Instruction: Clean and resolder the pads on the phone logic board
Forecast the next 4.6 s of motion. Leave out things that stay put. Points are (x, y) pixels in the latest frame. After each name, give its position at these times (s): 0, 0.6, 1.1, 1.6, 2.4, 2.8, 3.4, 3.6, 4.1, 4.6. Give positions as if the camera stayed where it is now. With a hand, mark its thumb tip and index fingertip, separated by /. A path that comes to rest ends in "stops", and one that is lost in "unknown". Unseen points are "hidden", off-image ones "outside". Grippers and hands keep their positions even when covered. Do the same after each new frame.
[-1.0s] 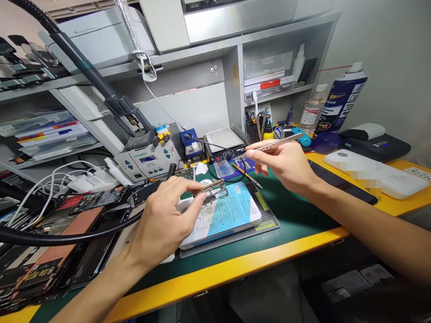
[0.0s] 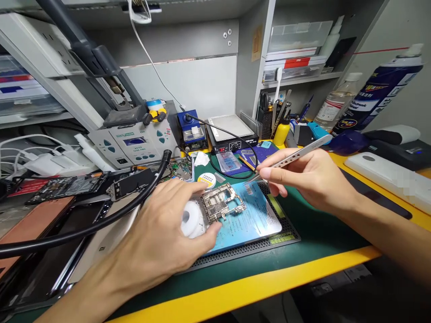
silver perforated tweezers: (290, 159) (293, 154) (284, 165) (277, 173) (271, 183) (271, 185) (273, 186) stops
left hand: (214, 220)/(210, 190) (214, 223)/(211, 192) (216, 222)/(216, 195) (211, 224)/(216, 198) (204, 230)/(210, 201) stops
right hand: (259, 173)/(260, 174) (264, 163)/(266, 164) (256, 181)/(263, 186) (249, 193)/(264, 195) (248, 202)/(260, 207) (249, 204)/(254, 204) (248, 208)/(253, 208) (248, 209)/(255, 211) (250, 213)/(258, 216) (249, 213)/(254, 213)

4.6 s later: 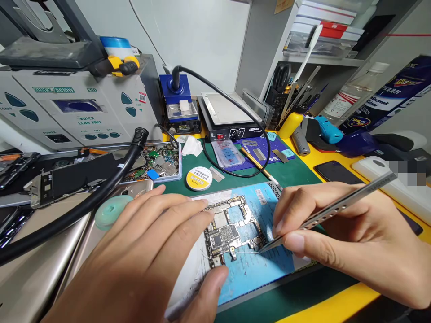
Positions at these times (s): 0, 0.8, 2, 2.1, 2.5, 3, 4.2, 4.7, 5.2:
phone logic board: (230, 230) (231, 229) (230, 231) (230, 231) (230, 230) hidden (222, 216) (223, 221) (224, 223)
silver perforated tweezers: (329, 212) (329, 208) (319, 182) (319, 182) (316, 184) (332, 181) (342, 184) (346, 187) (316, 189)
right hand: (280, 248)/(288, 247) (282, 246)/(285, 243) (284, 205)/(295, 210) (283, 202)/(293, 209) (281, 209)/(294, 215) (292, 199)/(296, 202) (291, 207)/(291, 204) (294, 209)/(296, 205) (289, 218)/(281, 207)

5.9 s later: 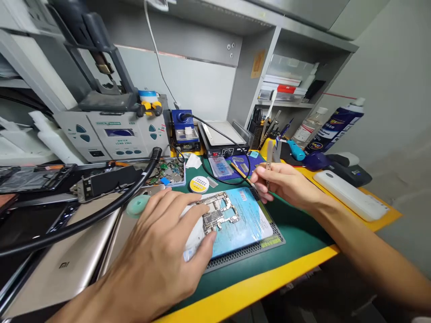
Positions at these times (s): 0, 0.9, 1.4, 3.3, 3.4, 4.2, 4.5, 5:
phone logic board: (217, 213) (217, 213) (222, 212) (223, 219) stops
silver perforated tweezers: (269, 161) (237, 188) (245, 188) (257, 182) (258, 181) (266, 177) (271, 177) (265, 194)
left hand: (209, 225)/(212, 211) (219, 235)/(214, 215) (217, 234)/(214, 213) (223, 235)/(218, 211) stops
right hand: (256, 169)/(256, 184) (228, 222)/(236, 215) (237, 219)/(244, 214) (250, 207)/(248, 199) unknown

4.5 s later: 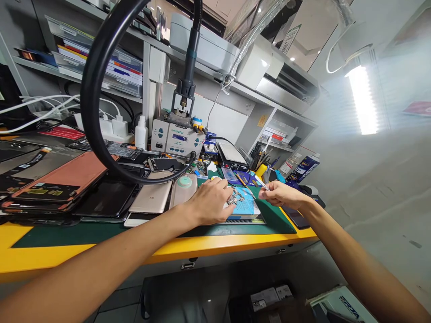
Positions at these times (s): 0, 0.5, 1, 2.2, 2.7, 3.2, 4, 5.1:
silver perforated tweezers: (262, 184) (258, 191) (249, 192) (260, 192) (261, 191) (260, 192) (259, 162) hidden
right hand: (256, 196)/(252, 196) (253, 200)/(254, 200) (241, 204)/(243, 202) (252, 202)/(254, 202) (254, 203)/(255, 201) (255, 200)/(254, 197) (246, 169)/(247, 166) (246, 170)/(243, 170)

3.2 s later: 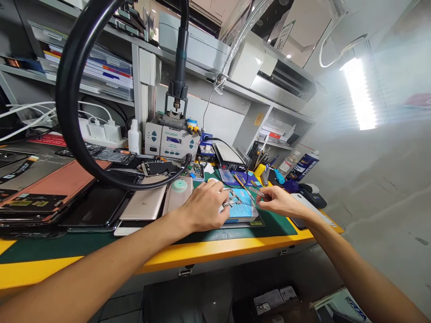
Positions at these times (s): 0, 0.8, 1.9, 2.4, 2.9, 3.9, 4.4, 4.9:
phone logic board: (232, 199) (230, 196) (233, 196) (233, 196) (233, 196) (232, 197) (243, 194) (236, 194)
silver perforated tweezers: (258, 193) (257, 161) hidden hidden hidden hidden hidden hidden
gold-handled precision knife: (240, 183) (240, 183) (240, 183) (240, 183) (248, 180) (255, 171) stops
left hand: (230, 208)/(227, 197) (227, 206)/(224, 204) (227, 205)/(227, 205) (227, 206)/(227, 206) (229, 205)/(227, 205) (217, 201)/(224, 195) (244, 219)/(249, 208) (250, 223)/(249, 211)
right hand: (253, 201)/(252, 198) (244, 169)/(245, 166) (243, 170)/(241, 170) (242, 178)/(241, 176) (245, 180)/(244, 179) stops

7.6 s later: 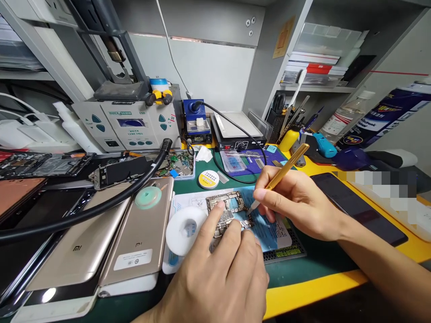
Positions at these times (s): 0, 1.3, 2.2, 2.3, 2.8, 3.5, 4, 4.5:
gold-handled precision knife: (278, 177) (284, 182) stops
right hand: (251, 192)/(262, 202) (252, 197)/(260, 212) (250, 198)/(259, 214) stops

